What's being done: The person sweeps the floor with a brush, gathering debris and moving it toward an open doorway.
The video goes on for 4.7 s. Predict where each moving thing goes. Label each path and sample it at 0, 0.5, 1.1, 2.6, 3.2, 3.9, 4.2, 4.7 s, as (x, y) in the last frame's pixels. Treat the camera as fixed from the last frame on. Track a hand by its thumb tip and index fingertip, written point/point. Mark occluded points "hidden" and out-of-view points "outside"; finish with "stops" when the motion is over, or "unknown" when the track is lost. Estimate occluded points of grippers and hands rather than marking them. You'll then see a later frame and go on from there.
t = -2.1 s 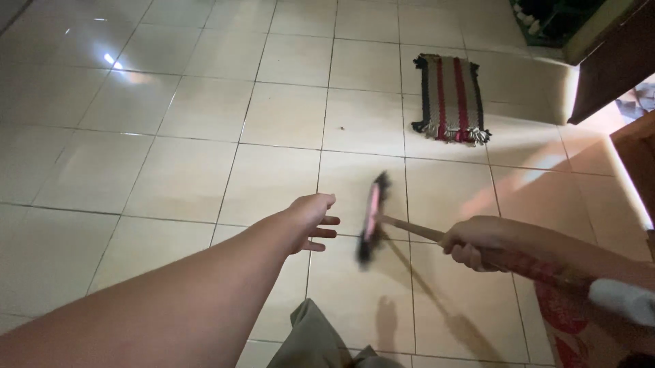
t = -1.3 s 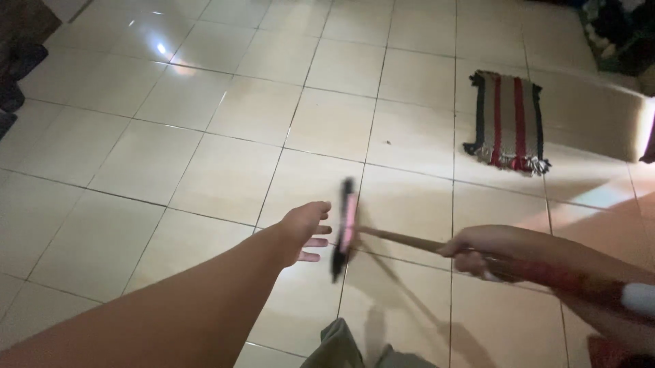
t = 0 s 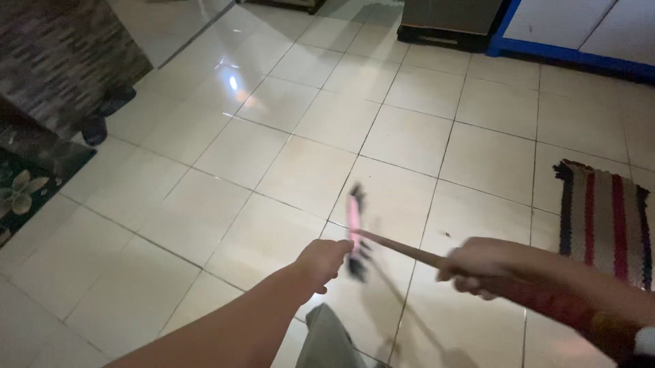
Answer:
pink broom with black bristles and long handle: (430, 260) (364, 181) (359, 124) (359, 63) (317, 17) (398, 17) outside (407, 4)
left hand: (352, 245)/(347, 262) (312, 156)/(309, 174) (294, 98)/(292, 114) (292, 32)/(291, 48) (287, 5)/(286, 21) outside outside outside
right hand: (441, 276)/(448, 282) (370, 191)/(373, 198) (364, 132)/(371, 141) (361, 66)/(367, 64) (322, 20)/(324, 19) (405, 15)/(405, 20) outside (408, 6)/(411, 4)

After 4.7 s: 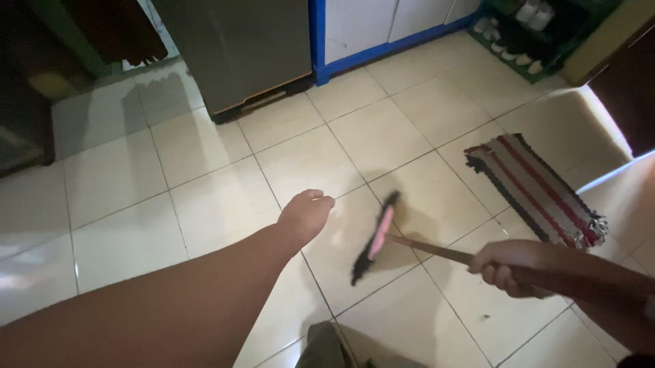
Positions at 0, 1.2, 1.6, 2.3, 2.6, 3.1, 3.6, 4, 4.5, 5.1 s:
pink broom with black bristles and long handle: (463, 258) (410, 145) (351, 69) (452, 114) (444, 68) (485, 82) (503, 111) (510, 96) (496, 73) (516, 113)
left hand: (330, 203)/(320, 196) (329, 96)/(326, 103) (333, 55)/(331, 66) (399, 56)/(396, 67) (425, 58)/(420, 70) (442, 55)/(439, 66) (494, 75)/(488, 83) (508, 74)/(501, 82) (524, 59)/(510, 68) (527, 53)/(513, 61)
right hand: (471, 265)/(485, 267) (420, 150)/(419, 156) (356, 75)/(359, 79) (458, 117)/(457, 129) (444, 71)/(444, 80) (494, 88)/(494, 87) (504, 115)/(498, 120) (511, 102)/(511, 102) (485, 72)/(480, 82) (502, 108)/(495, 120)

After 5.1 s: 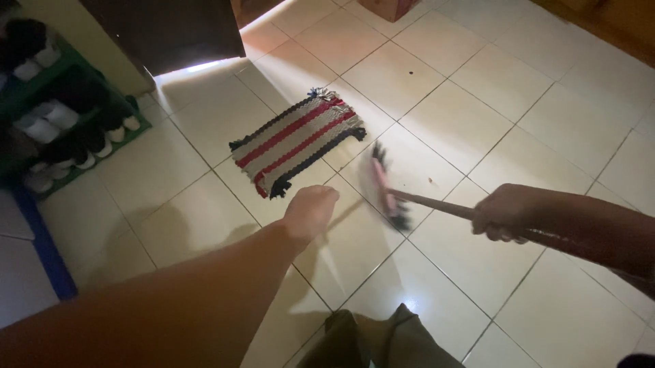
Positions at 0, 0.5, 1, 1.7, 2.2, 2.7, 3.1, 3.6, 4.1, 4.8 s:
pink broom with black bristles and long handle: (463, 212) (424, 201) (580, 179) (470, 139) (550, 138) (463, 58) (509, 16) (510, 34) outside outside
left hand: (331, 196)/(332, 210) (346, 178)/(346, 192) (435, 139)/(429, 147) (430, 106)/(424, 115) (446, 90)/(435, 104) (439, 57)/(430, 74) (490, 14)/(503, 25) (489, 33)/(506, 31) (525, 13)/(538, 9) outside
right hand: (475, 231)/(481, 235) (438, 207)/(438, 212) (592, 170)/(600, 180) (479, 148)/(481, 152) (556, 147)/(555, 152) (448, 63)/(455, 60) (496, 11)/(505, 5) (504, 11)/(517, 4) outside outside

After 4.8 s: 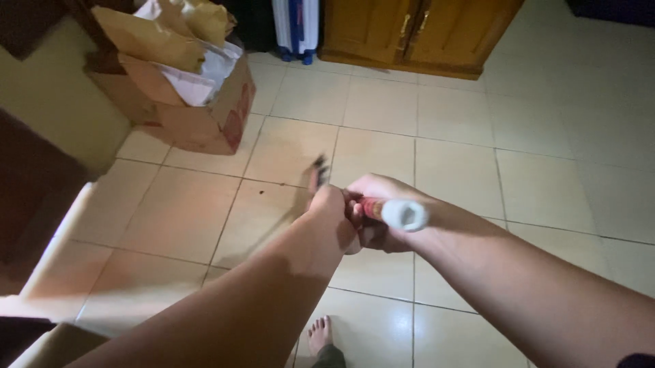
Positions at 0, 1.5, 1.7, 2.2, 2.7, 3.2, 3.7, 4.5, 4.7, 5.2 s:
pink broom with black bristles and long handle: (358, 204) (292, 57) (258, 25) (223, 2) outside outside outside outside (27, 5) (29, 24)
left hand: (344, 201)/(355, 196) (248, 67)/(256, 78) (230, 66)/(235, 77) (194, 32)/(202, 42) (129, 61)/(142, 72) (65, 25)/(47, 43) (24, 27)/outside (22, 37)/outside (47, 56)/(23, 90) (96, 84)/(98, 118)
right hand: (344, 202)/(354, 202) (288, 66)/(294, 62) (265, 25)/(262, 29) (228, 10)/(233, 1) outside outside outside outside outside (10, 14)/(8, 9)

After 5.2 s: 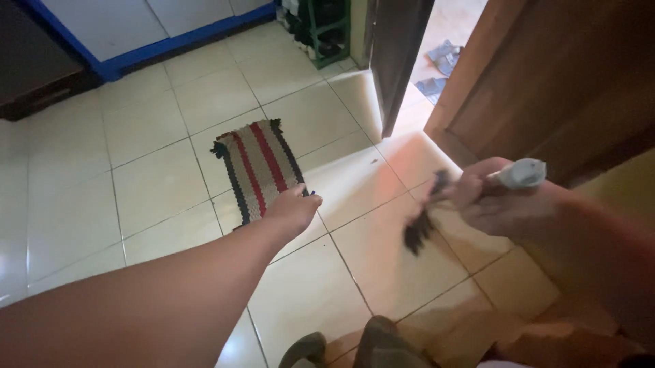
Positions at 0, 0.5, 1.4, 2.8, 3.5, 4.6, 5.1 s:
pink broom with black bristles and long handle: (455, 194) (357, 209) (440, 247) (442, 200) (388, 146) (300, 20) (304, 15)
left hand: (324, 200)/(310, 186) (347, 192)/(366, 207) (330, 237)/(328, 249) (341, 194)/(338, 203) (287, 140)/(288, 152) (278, 44)/(287, 43) outside/(259, 3)
right hand: (477, 184)/(480, 184) (375, 221)/(371, 225) (453, 249)/(466, 252) (453, 203)/(469, 206) (396, 146)/(404, 154) (307, 17)/(309, 23) (310, 14)/(312, 17)

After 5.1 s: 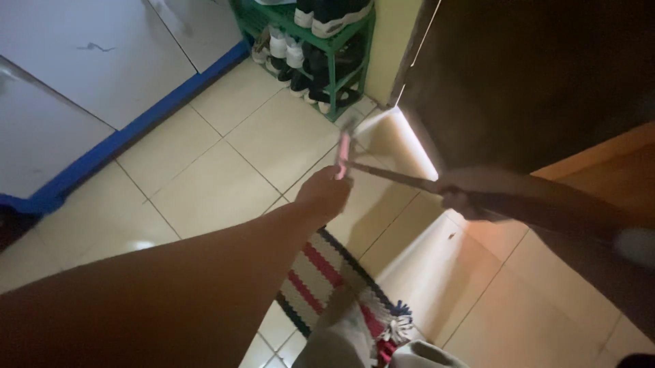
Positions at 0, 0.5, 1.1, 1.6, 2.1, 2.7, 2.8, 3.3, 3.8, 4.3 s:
pink broom with black bristles and long handle: (425, 185) (516, 221) outside outside outside outside outside outside (591, 320) outside
dark wooden door leaf with handle: (527, 77) (527, 77) (527, 77) (527, 77) outside outside outside outside (465, 146) (465, 146)
left hand: (348, 180)/(340, 171) (449, 179)/(438, 167) (609, 145)/(613, 132) outside outside outside outside (651, 169)/(634, 166) (597, 206)/(651, 198) (606, 136)/(641, 112)
right hand: (436, 184)/(445, 192) (549, 232)/(544, 238) outside outside outside outside outside (643, 340)/(644, 348) (568, 320)/(594, 329) outside

